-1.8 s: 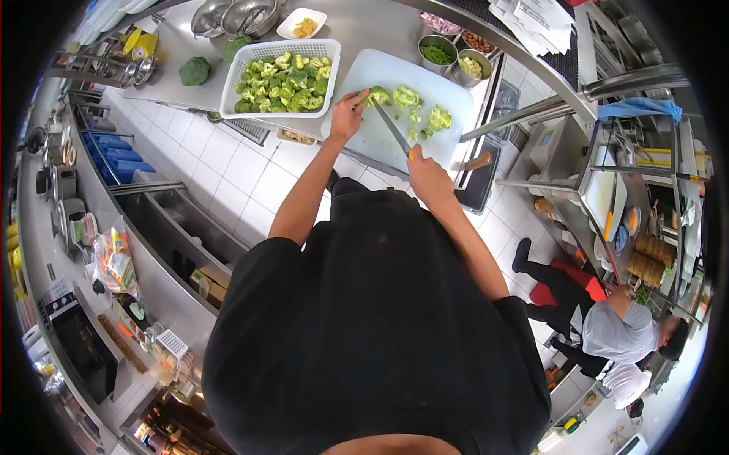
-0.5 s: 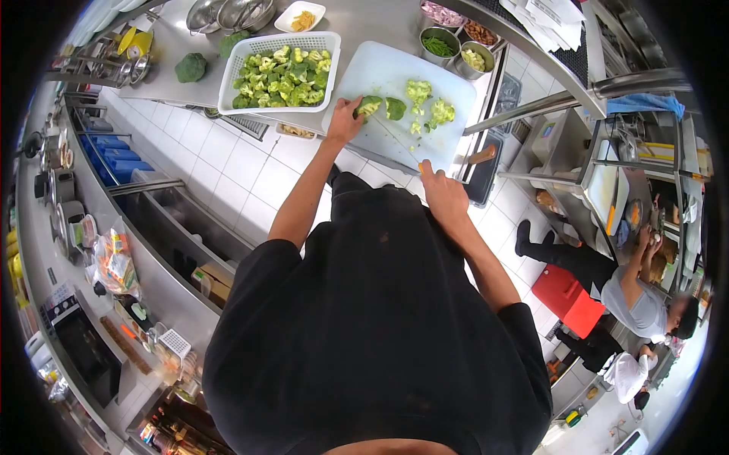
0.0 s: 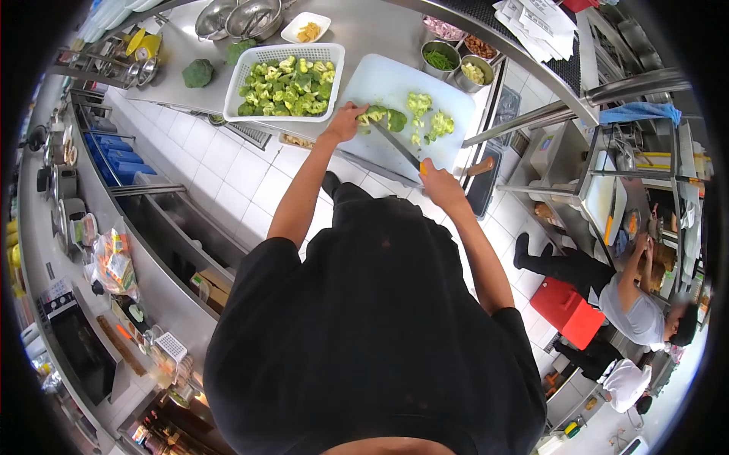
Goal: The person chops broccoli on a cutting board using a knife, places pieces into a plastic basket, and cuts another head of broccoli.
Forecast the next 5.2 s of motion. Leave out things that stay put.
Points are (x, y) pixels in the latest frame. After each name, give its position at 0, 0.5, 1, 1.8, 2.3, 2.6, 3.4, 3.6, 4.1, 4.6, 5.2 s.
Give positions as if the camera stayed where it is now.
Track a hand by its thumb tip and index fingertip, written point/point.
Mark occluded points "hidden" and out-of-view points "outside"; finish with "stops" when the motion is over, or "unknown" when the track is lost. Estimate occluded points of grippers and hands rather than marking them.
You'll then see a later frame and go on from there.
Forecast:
knife with orange handle: (399, 146) (411, 142) (415, 150) (409, 145) (417, 169) (422, 181) (414, 165) (409, 156) (405, 146) (415, 144) (415, 164)
broccoli chunk: (395, 119) (395, 119) (399, 111) (406, 118) (406, 118) (406, 118) (377, 116) (377, 115) (379, 112) (395, 112) (395, 112)
broccoli floret: (371, 115) (352, 102) hidden hidden hidden hidden hidden hidden hidden hidden hidden
broccoli floret: hidden hidden hidden (375, 110) (372, 112) (307, 77) hidden hidden hidden hidden hidden
left hand: (355, 122)/(370, 105) (343, 109)/(358, 90) (382, 109)/(388, 95) (361, 109)/(367, 105) (373, 117)/(376, 103) (314, 83)/(311, 67) (371, 126)/(372, 112) (371, 125)/(373, 112) (364, 118)/(374, 109) (363, 119)/(374, 120) (368, 127)/(369, 115)
right hand: (422, 177)/(429, 169) (431, 174)/(438, 164) (432, 192)/(442, 185) (426, 176)/(433, 168) (436, 205)/(444, 197) (439, 217)/(447, 210) (430, 205)/(441, 198) (427, 195)/(435, 188) (427, 179)/(434, 174) (437, 173)/(444, 166) (430, 202)/(441, 196)

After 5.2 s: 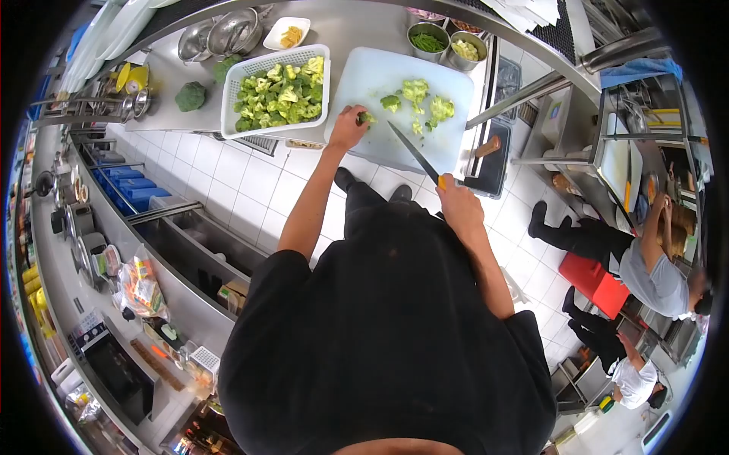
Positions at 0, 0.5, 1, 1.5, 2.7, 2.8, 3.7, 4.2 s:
knife with orange handle: (418, 155) (430, 166) (423, 160) (411, 149) (408, 145) (397, 140) (364, 107) (372, 111)
head of broccoli: (227, 67) (227, 67) (227, 67) (227, 67) (227, 67) (227, 67) (227, 67) (217, 80)
broccoli chunk: (391, 102) (391, 102) (379, 110) (378, 113) (285, 80) hidden hidden hidden
left hand: (366, 123)/(365, 111) (290, 96)/(279, 82) (376, 117)/(374, 104) (374, 119)/(373, 111) (296, 90)/(282, 74) (290, 96)/(274, 81) (218, 81)/(224, 58) (221, 94)/(206, 74)
right hand: (438, 192)/(449, 184) (445, 204)/(454, 199) (439, 202)/(448, 193) (430, 186)/(438, 177) (434, 185)/(441, 174) (425, 178)/(431, 166) (385, 150)/(396, 143) (387, 158)/(397, 151)

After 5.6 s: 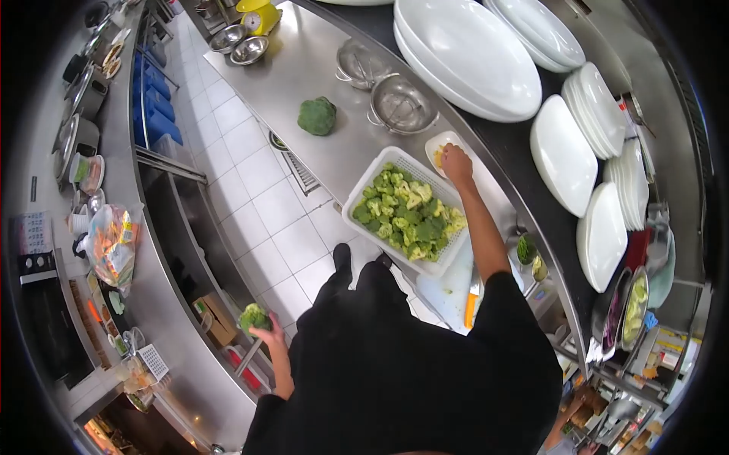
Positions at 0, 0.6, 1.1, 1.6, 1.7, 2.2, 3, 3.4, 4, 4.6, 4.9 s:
head of broccoli: (255, 320) (262, 340) (256, 322) (270, 281) (275, 277) (299, 288) (410, 312) (406, 314) (432, 300) (468, 290) (468, 284)
bunch of broccoli stalk trimmings: (494, 294) (494, 294) (494, 294) (494, 294) (494, 294) (494, 294) (494, 294) (492, 283) (546, 389) hidden hidden
yellow food strip: hidden hidden hidden (399, 372) outside outside hidden hidden hidden hidden hidden
left hand: (248, 322)/(254, 313) (256, 348)/(260, 337) (250, 329)/(256, 321) (263, 288)/(271, 280) (268, 286)/(275, 278) (292, 295)/(298, 286) (398, 320)/(410, 306) (395, 324)/(407, 305) (423, 307)/(436, 287) (453, 293)/(462, 281) (459, 285)/(459, 273)
right hand: (440, 158)/(444, 157) (435, 145)/(437, 141) (436, 139)/(435, 132) (414, 380)/(423, 333) outside outside (492, 317)/(510, 304) (482, 288)/(499, 274) (539, 404)/(555, 379) (513, 365)/(517, 361) (481, 343)/(486, 333)

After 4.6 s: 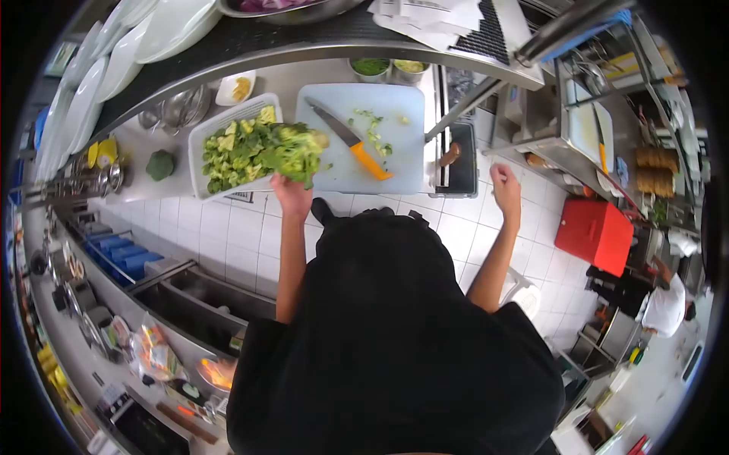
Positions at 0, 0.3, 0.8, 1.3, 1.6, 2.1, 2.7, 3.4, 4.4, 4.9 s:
knife with orange handle: (349, 139) (349, 139) (352, 127) (381, 146) (366, 160) (358, 146) (360, 167) (357, 166) (367, 181) (360, 174)
head of broccoli: (296, 152) (316, 145) (323, 146) (322, 135) (320, 143) (325, 147) (318, 153) (313, 158) (321, 168) (327, 169)
left hand: (271, 171)/(288, 152) (298, 155)/(303, 145) (323, 157)/(310, 137) (328, 138)/(304, 124) (316, 147)/(302, 137) (315, 156)/(307, 147) (318, 158)/(308, 149) (504, 222)/(498, 203) (314, 149)/(303, 143) (321, 154)/(313, 152)
right hand: (489, 171)/(495, 165) (394, 181)/(395, 166) (374, 162)/(377, 145) (411, 191)/(411, 170) (405, 205)/(396, 182) (402, 200)/(392, 175) (401, 205)/(387, 183) (397, 211)/(385, 187) (418, 221)/(403, 202) (407, 220)/(395, 198)

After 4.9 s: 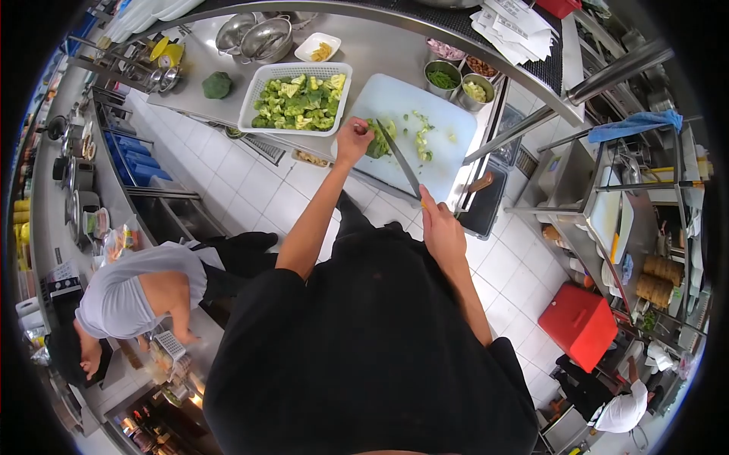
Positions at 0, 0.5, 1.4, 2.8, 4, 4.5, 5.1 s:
head of broccoli: (377, 138) (375, 138) (403, 121) stops
broccoli floret: hidden hidden hidden (358, 145) (375, 138) (371, 140) (367, 140)
left hand: (371, 131)/(365, 127) (367, 137)/(360, 130) (326, 95)/(323, 80) (354, 148)/(352, 140) (367, 146)/(369, 130) (370, 145)/(369, 136) (367, 143)/(362, 137)

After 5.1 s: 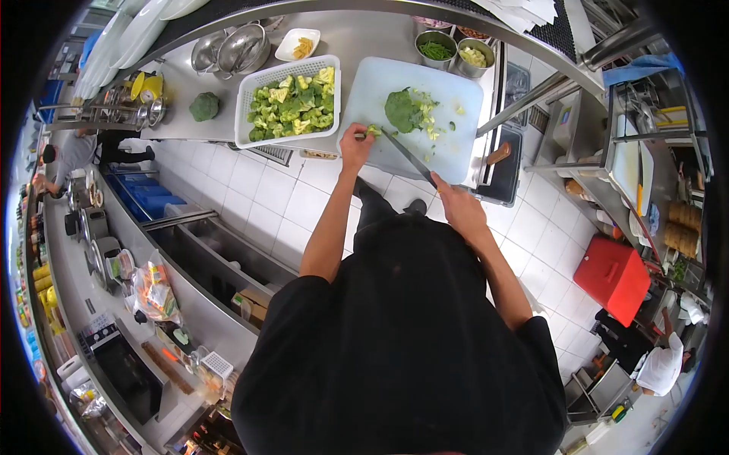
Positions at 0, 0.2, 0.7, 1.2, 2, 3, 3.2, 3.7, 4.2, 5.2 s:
knife with orange handle: (410, 157) (418, 160) (413, 158) (416, 152) (423, 155) (452, 178) (464, 168) (418, 142) (426, 150) (419, 167)
head of broccoli: (404, 110) (404, 110) (404, 110) (404, 110) (404, 110) (404, 110) (417, 106) (394, 118) (394, 119) (394, 129)
left hand: (372, 133)/(365, 128) (372, 132)/(365, 132) (381, 136)/(372, 137) (381, 138)/(371, 138) (384, 140)/(376, 134) (386, 119)/(385, 99) (411, 124)/(414, 102) (390, 128)/(378, 109) (390, 126)/(381, 107) (377, 120)/(371, 113)
right hand: (444, 194)/(437, 174) (449, 202)/(443, 181) (451, 206)/(439, 180) (457, 196)/(444, 173) (456, 180)/(445, 164) (480, 219)/(476, 196) (486, 216)/(487, 192) (449, 196)/(444, 170) (452, 192)/(450, 165) (445, 209)/(440, 184)

